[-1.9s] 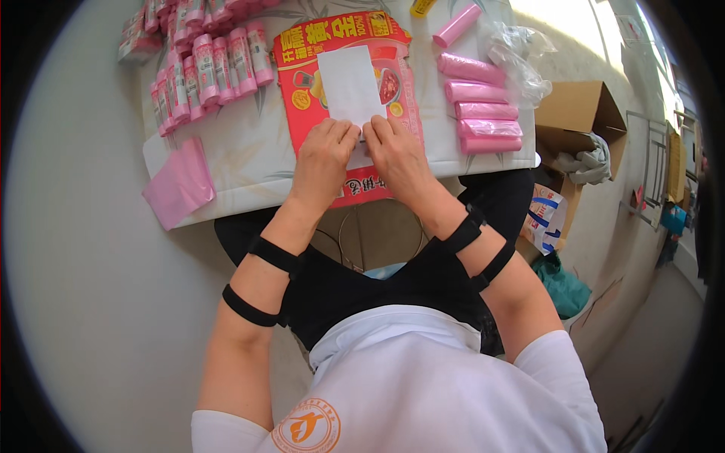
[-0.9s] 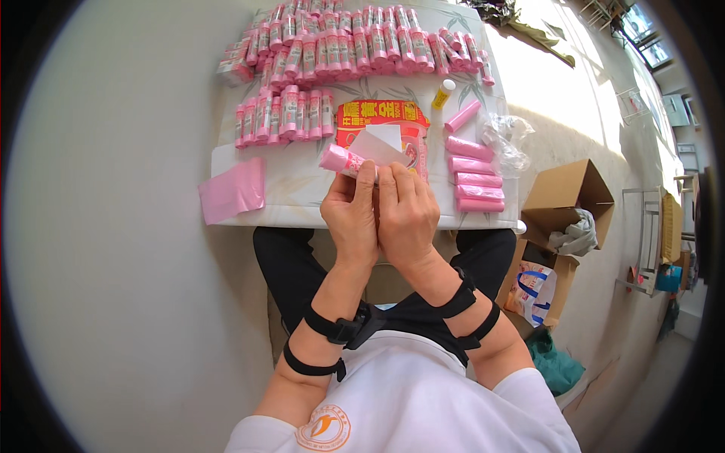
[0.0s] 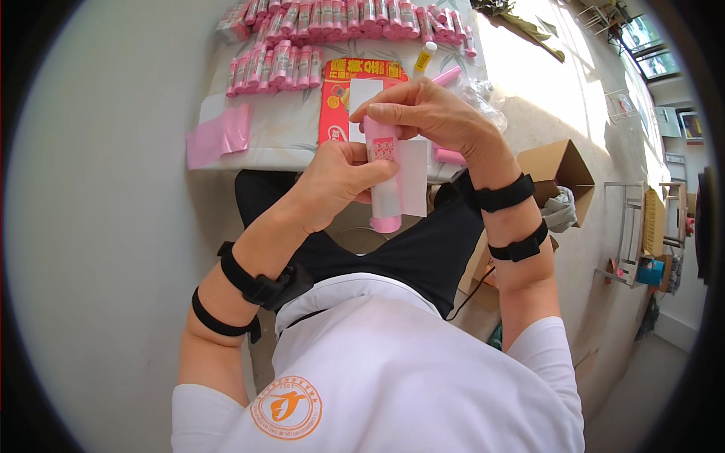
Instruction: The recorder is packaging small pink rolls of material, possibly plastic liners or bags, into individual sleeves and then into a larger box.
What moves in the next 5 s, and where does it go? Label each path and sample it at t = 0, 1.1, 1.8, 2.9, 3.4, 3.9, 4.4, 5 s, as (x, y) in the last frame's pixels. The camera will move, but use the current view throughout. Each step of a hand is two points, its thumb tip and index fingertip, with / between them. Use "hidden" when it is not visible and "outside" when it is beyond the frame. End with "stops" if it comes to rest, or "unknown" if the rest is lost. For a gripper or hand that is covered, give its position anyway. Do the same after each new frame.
pink bag roll: (383, 172) (381, 182) (373, 179) (362, 89) (370, 95) (373, 112) (380, 122) (381, 121)
printed paper label: (399, 178) (396, 181) (388, 180) (385, 93) (391, 100) (390, 119) (389, 133) (381, 135)
left hand: (393, 161)/(393, 163) (395, 171)/(392, 169) (386, 173)/(386, 167) (372, 95)/(381, 75) (371, 99)/(391, 89) (365, 103)/(331, 51) (375, 115)/(348, 61) (380, 137)/(355, 55)
right hand: (370, 112)/(361, 119) (369, 127)/(360, 130) (367, 119)/(353, 124) (396, 129)/(401, 121) (408, 155)/(421, 133) (433, 92)/(376, 97) (417, 94)/(378, 98) (403, 102)/(366, 102)

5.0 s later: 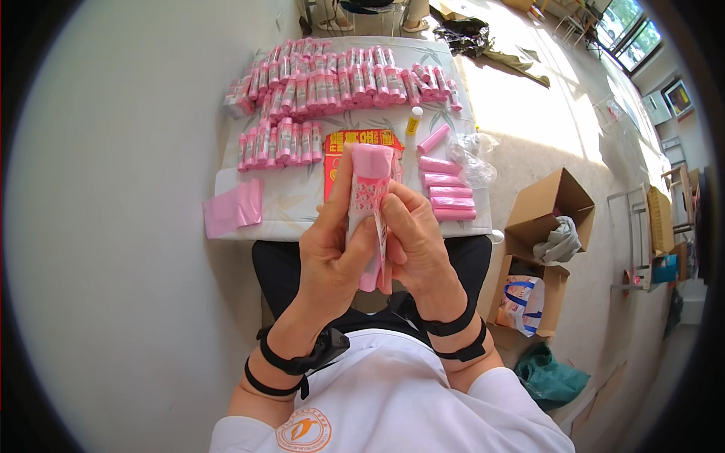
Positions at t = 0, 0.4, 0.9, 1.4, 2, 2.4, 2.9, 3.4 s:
pink bag roll: (368, 210) (369, 216) (383, 222) (388, 225) (387, 222) (391, 228) (412, 231) (409, 228)
printed paper label: (369, 221) (370, 230) (382, 238) (386, 240) (385, 239) (388, 243) (406, 243) (403, 241)
left hand: (368, 222)/(343, 155) (357, 222)/(353, 163) (368, 231)/(363, 176) (380, 241)/(363, 171) (363, 243)/(366, 173) (364, 245)/(378, 170) (398, 233)/(405, 186) (432, 268)/(396, 193)
right hand: (384, 193)/(356, 193) (387, 205)/(369, 202) (395, 231)/(380, 213) (402, 228)/(382, 213) (401, 217)/(383, 208) (397, 217)/(383, 216) (416, 207)/(400, 206) (417, 208)/(403, 208)

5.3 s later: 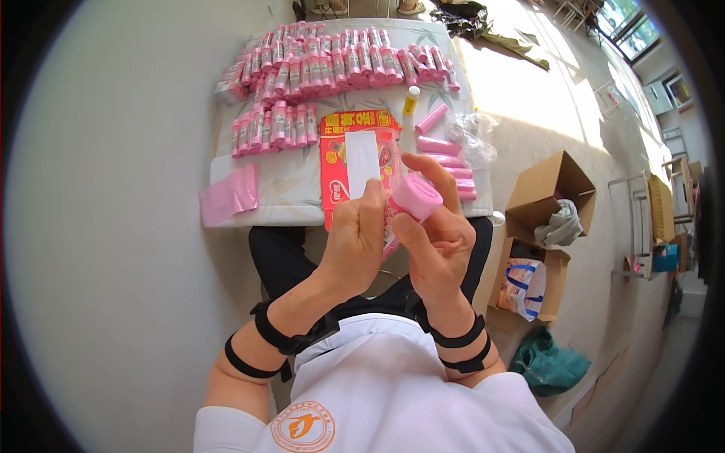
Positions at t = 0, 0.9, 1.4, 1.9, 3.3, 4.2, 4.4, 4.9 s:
pink bag roll: (412, 202) (403, 217) (402, 218) (368, 222) (322, 247) (340, 241) (338, 238) (341, 259)
printed paper label: (392, 223) (388, 228) (370, 232) (357, 235) (309, 257) (330, 252) (339, 238) (341, 258)
left hand: (376, 184)/(393, 225) (370, 201)/(386, 204) (383, 219)/(384, 206) (344, 211)/(351, 226) (308, 243)/(319, 251) (327, 220)/(339, 245) (323, 275)/(316, 196) (331, 281)/(326, 248)
right hand: (393, 225)/(392, 201) (407, 217)/(388, 191) (379, 233)/(375, 196) (426, 242)/(425, 212) (306, 278)/(311, 229) (347, 229)/(344, 221) (389, 231)/(372, 209) (379, 247)/(368, 216)

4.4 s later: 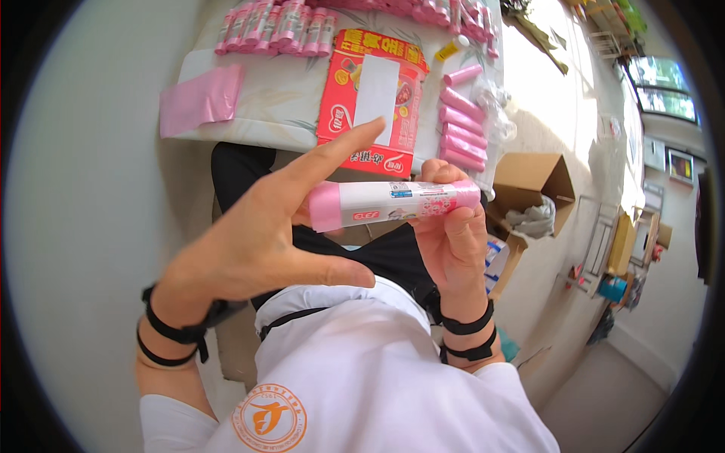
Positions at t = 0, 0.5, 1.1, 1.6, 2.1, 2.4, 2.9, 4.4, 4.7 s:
pink bag roll: (393, 203) (385, 229) (376, 243) (378, 240) (353, 203) (335, 189) (333, 147) (319, 32) (301, 24)
printed paper label: (395, 203) (385, 228) (375, 242) (374, 240) (347, 207) (335, 189) (333, 147) (318, 34) (301, 24)
left hand: (374, 260)/(376, 132) (360, 255)/(374, 215) (368, 265)/(374, 224) (346, 244)/(356, 222) (341, 212)/(354, 197) (322, 200)/(343, 201) (328, 161)/(338, 147) (304, 111)/(301, 101) (258, 120)/(257, 110)
right hand: (465, 212)/(435, 170) (435, 222)/(422, 174) (380, 264)/(397, 217) (408, 241)/(393, 223) (366, 209)/(366, 182) (361, 162)/(348, 165) (373, 113)/(317, 130) (315, 21)/(323, 32) (319, 32)/(328, 38)

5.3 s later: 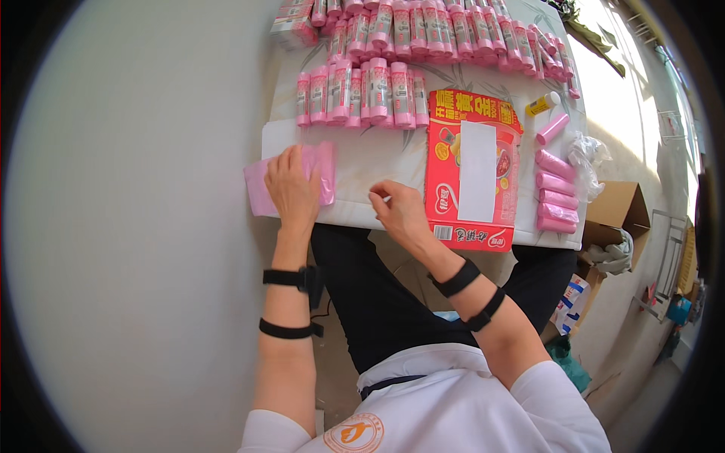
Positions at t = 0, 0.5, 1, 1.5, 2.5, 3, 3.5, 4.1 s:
pink bag roll with loose tail: (312, 178) (308, 175) (299, 179) (342, 175) (350, 198) (369, 185) (376, 188) (405, 199)
pink bag roll: (306, 173) (306, 173) (306, 173) (306, 173) (306, 173) (330, 165) (312, 175) (349, 228)
left hand: (312, 162)/(298, 146) (278, 167)/(268, 146) (276, 207)/(263, 191) (302, 177)/(299, 148) (355, 187)/(351, 168) (333, 177)/(320, 171) (319, 177)/(301, 174) (340, 216)/(352, 199)
right hand: (372, 197)/(374, 193) (330, 182)/(343, 171) (331, 184)/(344, 180) (343, 187)/(365, 165) (359, 201)/(368, 166) (403, 186)/(406, 174) (401, 192)/(418, 169) (402, 255)/(396, 230)

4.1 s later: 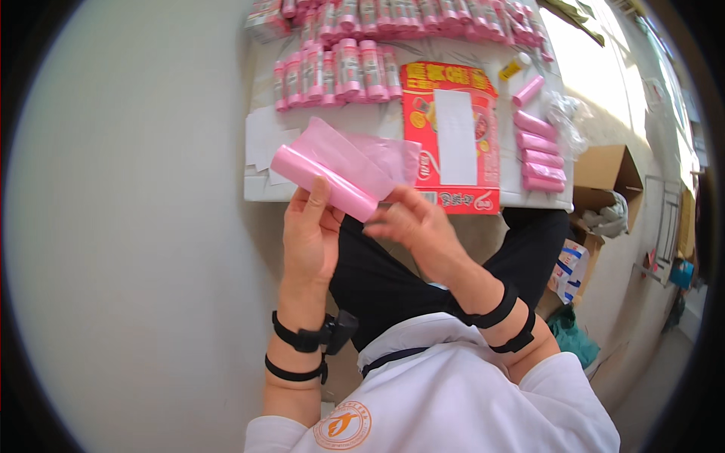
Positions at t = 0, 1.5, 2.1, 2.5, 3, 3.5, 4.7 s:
pink bag roll: (324, 182) (546, 289) (535, 275) (528, 264) (496, 224) (475, 178) (478, 165)
left hand: (317, 177)/(330, 163) (484, 271)/(482, 260) (487, 261)/(484, 256) (476, 253)/(478, 249) (458, 217)/(456, 220) (445, 180)/(441, 179) (449, 171)/(457, 166)
right hand: (383, 211)/(377, 192) (518, 275)/(510, 253) (513, 264)/(512, 260) (505, 253)/(500, 246) (486, 231)/(484, 220) (480, 185)/(478, 181) (489, 173)/(493, 174)

